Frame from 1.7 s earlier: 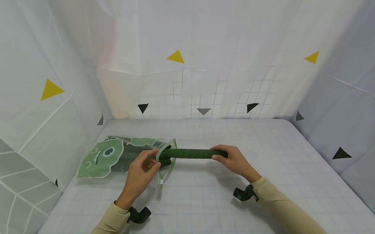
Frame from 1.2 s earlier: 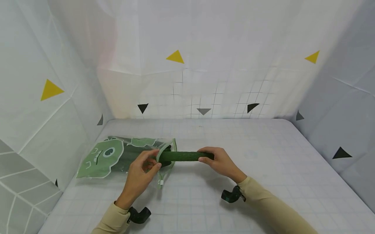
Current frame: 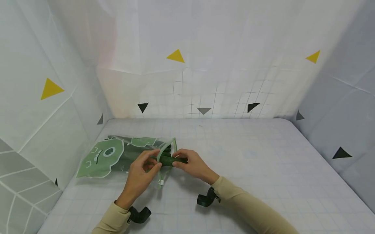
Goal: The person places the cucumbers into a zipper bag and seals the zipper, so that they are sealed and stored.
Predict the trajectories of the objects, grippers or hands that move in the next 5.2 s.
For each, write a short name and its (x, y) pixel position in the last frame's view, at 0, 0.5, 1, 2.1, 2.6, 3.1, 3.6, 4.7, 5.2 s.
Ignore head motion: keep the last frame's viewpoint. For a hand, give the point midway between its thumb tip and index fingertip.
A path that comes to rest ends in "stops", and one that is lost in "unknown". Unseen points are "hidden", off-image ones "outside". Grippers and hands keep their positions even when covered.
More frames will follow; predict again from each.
long green cucumber: (165, 161) (166, 159) (168, 157) (168, 153) (168, 156) (166, 160) stops
right hand: (175, 161) (180, 163) (192, 164) (191, 163) (190, 164) (189, 166) (187, 164) (184, 162) (183, 163)

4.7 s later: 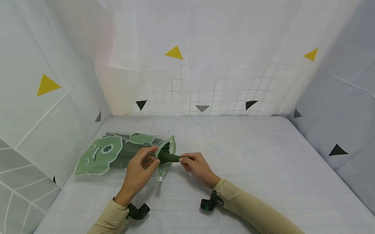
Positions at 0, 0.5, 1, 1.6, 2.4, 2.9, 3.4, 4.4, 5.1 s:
right hand: (182, 159) (182, 160) (179, 157) (175, 160) (168, 157) (176, 155) (170, 157) (162, 164) (161, 167)

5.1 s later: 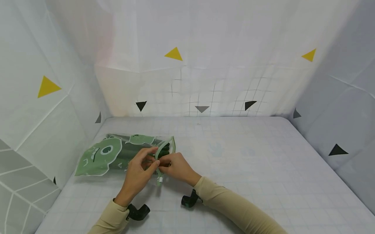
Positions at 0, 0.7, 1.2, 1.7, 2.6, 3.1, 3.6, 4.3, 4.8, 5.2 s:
left hand: (163, 155) (166, 160) (169, 168) (171, 175) (161, 206) (172, 185) (175, 192) (171, 192) stops
right hand: (161, 167) (175, 157) (172, 165) (173, 165) (170, 181) (172, 174) (172, 180) (169, 188) (170, 177) (171, 173)

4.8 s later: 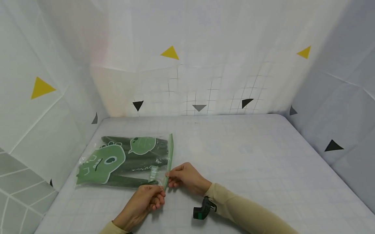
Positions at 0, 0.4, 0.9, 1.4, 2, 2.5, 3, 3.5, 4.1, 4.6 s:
left hand: (169, 192) (169, 192) (168, 191) (167, 192) (168, 192) (168, 192) (167, 192) (166, 192) (169, 193) (168, 184)
right hand: (169, 177) (170, 173) (171, 167) (171, 164) (169, 164) (170, 164) (172, 168) (173, 162) (173, 156) (173, 155)

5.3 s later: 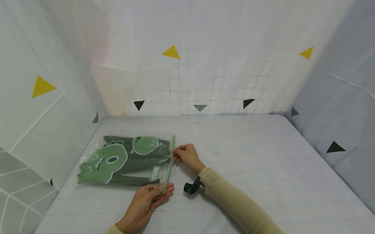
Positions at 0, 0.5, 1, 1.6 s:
right hand: (176, 151) (177, 148) (177, 142) (177, 138)

